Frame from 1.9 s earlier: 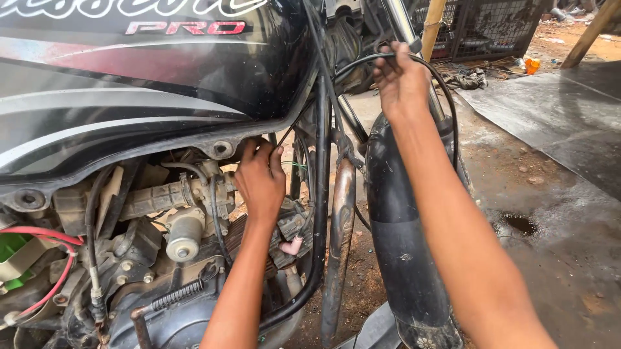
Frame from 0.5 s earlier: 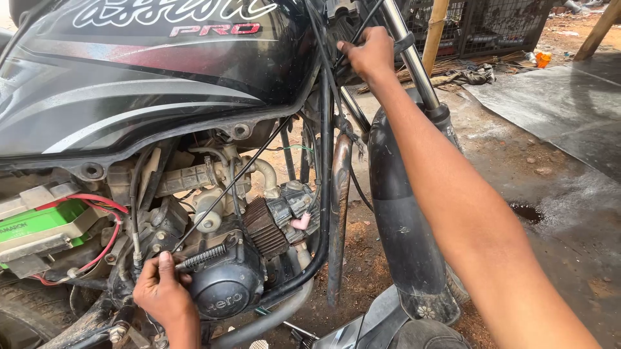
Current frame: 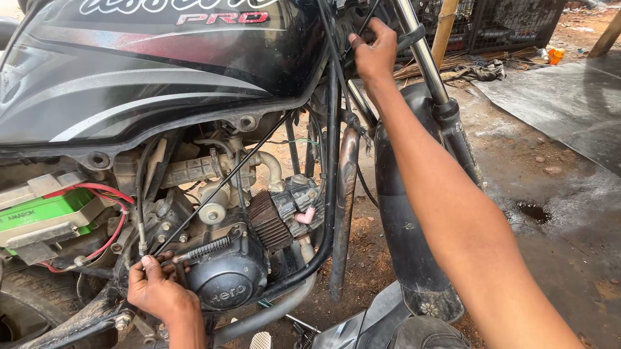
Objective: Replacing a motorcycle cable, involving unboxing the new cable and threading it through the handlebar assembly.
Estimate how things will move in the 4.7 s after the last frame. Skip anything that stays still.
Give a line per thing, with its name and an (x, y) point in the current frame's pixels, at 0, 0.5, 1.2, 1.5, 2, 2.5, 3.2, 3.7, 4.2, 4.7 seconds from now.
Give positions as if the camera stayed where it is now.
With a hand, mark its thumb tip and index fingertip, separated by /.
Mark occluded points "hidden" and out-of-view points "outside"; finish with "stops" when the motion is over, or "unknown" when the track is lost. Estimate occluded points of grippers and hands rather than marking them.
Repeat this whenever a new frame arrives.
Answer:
black control cable: (281, 122) (280, 126) (284, 117) (283, 122) (255, 149) (278, 167) (287, 177) (283, 179) (279, 174) (279, 174)
left hand: (145, 257)/(157, 258) (153, 253)/(163, 256) (155, 244)/(168, 254) (158, 247)/(165, 255) (159, 233)/(159, 241) (285, 264)/(266, 270) (316, 328)/(312, 330) outside (321, 315)/(320, 312) (334, 310)/(328, 310)
right hand: (352, 38)/(357, 33) (352, 39)/(354, 30) (348, 84)/(346, 34) (342, 90)/(344, 41) (350, 141)/(348, 126) (269, 264)/(255, 245) (295, 297)/(271, 287) (301, 284)/(284, 276) (293, 294)/(281, 288) (290, 287)/(277, 280)

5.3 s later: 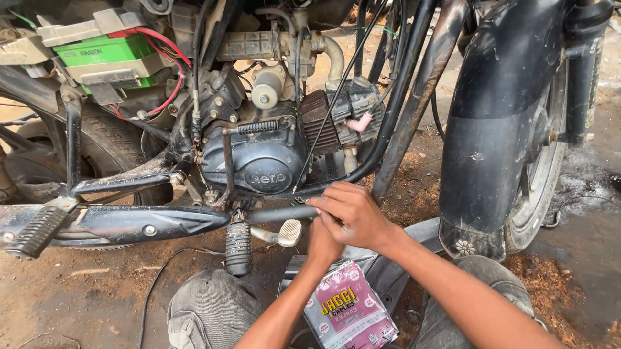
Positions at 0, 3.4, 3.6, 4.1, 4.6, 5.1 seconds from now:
left hand: (345, 222)/(342, 214) outside outside outside outside outside
right hand: (323, 212)/(313, 201) outside/(459, 328) outside/(457, 341) (613, 243)/(563, 225) outside outside

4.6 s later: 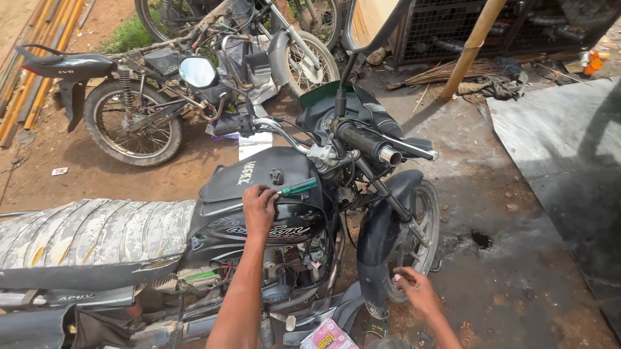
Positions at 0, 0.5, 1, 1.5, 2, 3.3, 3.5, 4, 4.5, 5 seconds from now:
black control cable: hidden hidden (382, 180) (382, 179) (388, 184) (367, 215) (362, 202) (352, 206) (351, 213) (356, 214)
long green-handled screwdriver: (264, 198) (273, 186) (270, 191) stops
left hand: (277, 196)/(274, 191) (275, 191)/(277, 181) (332, 312)/(332, 303) (371, 256)/(370, 249) (388, 187)/(383, 172) (363, 183)/(358, 174) (360, 186)/(355, 175) (344, 183)/(343, 176) (342, 190)/(345, 188) (348, 198)/(348, 195)
right hand: (397, 279)/(394, 272) (392, 314)/(389, 307) (388, 193)/(391, 186) (395, 176)/(393, 177) (389, 188)/(386, 182) (365, 206)/(359, 204) (363, 198)/(356, 197) (349, 189)/(344, 190) (353, 199)/(350, 199) (358, 207)/(354, 211)

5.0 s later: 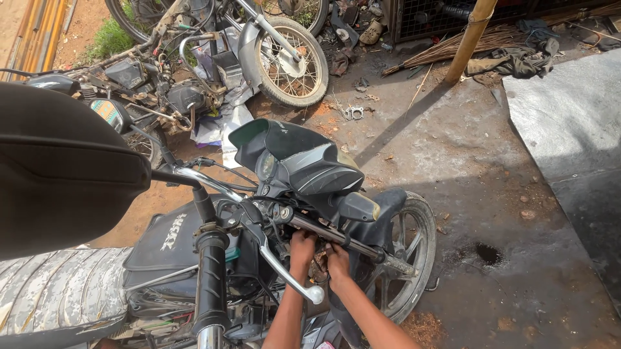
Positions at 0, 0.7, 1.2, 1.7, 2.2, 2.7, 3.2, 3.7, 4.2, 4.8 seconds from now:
black control cable: (323, 254) (322, 256) (315, 249) (310, 247) (304, 245) (307, 231) (300, 231) (306, 233) (316, 217) (321, 219)
left hand: (314, 235)/(315, 229) (306, 229)/(309, 221) (311, 229)/(298, 214) (304, 229)/(299, 196) (288, 190)/(288, 186) (281, 199)/(279, 200) (291, 233)/(293, 226) (292, 244)/(292, 237) (301, 263)/(290, 253) (320, 243)/(310, 236)
right hand: (326, 245)/(321, 250) (328, 243)/(321, 247) (312, 232)/(304, 231) (297, 231)/(288, 225) (305, 222)/(301, 231) (306, 234)/(303, 228) (304, 236)/(300, 229) (313, 231)/(318, 212) (313, 222)/(308, 212) (315, 223)/(310, 215)

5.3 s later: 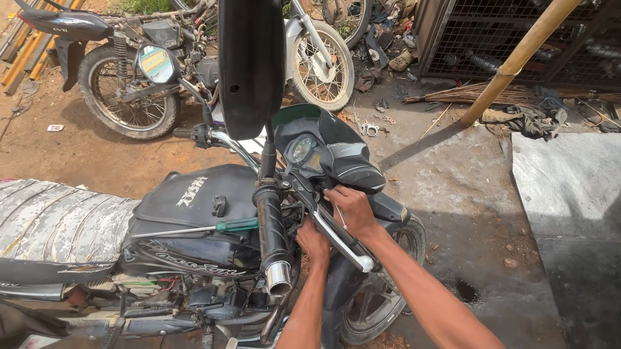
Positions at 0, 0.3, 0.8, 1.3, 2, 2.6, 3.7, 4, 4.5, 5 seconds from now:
black control cable: (331, 200) (331, 196) (338, 188) (337, 192) (336, 189) (342, 196) (364, 161) (346, 160) (353, 145) (350, 136)
left hand: (318, 214)/(317, 214) (320, 216)/(317, 209) (269, 276)/(266, 271) (276, 269)/(276, 267) (285, 265)/(280, 258) (280, 266)/(279, 261) (284, 257)/(280, 256) stops
right hand: (332, 199)/(325, 189) (333, 196)/(329, 188) (331, 188)/(330, 177) (328, 193)/(327, 180) (329, 187)/(326, 175) (331, 193)/(334, 184) (343, 156)/(350, 155) (324, 157)/(323, 146) (328, 141)/(327, 135) (324, 138)/(324, 130)

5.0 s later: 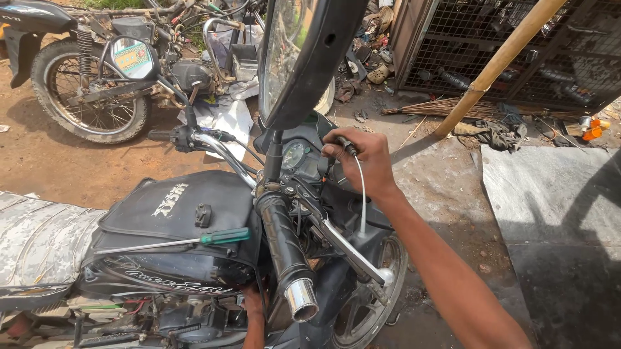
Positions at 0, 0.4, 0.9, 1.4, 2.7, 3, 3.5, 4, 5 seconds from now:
black control cable: (340, 147) (333, 150) (346, 168) (358, 223) (312, 304) (309, 306) (368, 278) (388, 271) (382, 273)
left hand: (263, 277)/(261, 276) (264, 278)/(260, 280) (260, 292)/(256, 281) (265, 321)/(257, 314) outside outside outside (292, 279)/(275, 268) (291, 272)/(270, 257)
right hand: (325, 148)/(324, 140) (324, 133)/(328, 124) (365, 146)/(372, 136) (377, 271)/(382, 263) outside/(311, 333) outside/(315, 331) outside/(363, 321) outside (393, 339)/(384, 316)

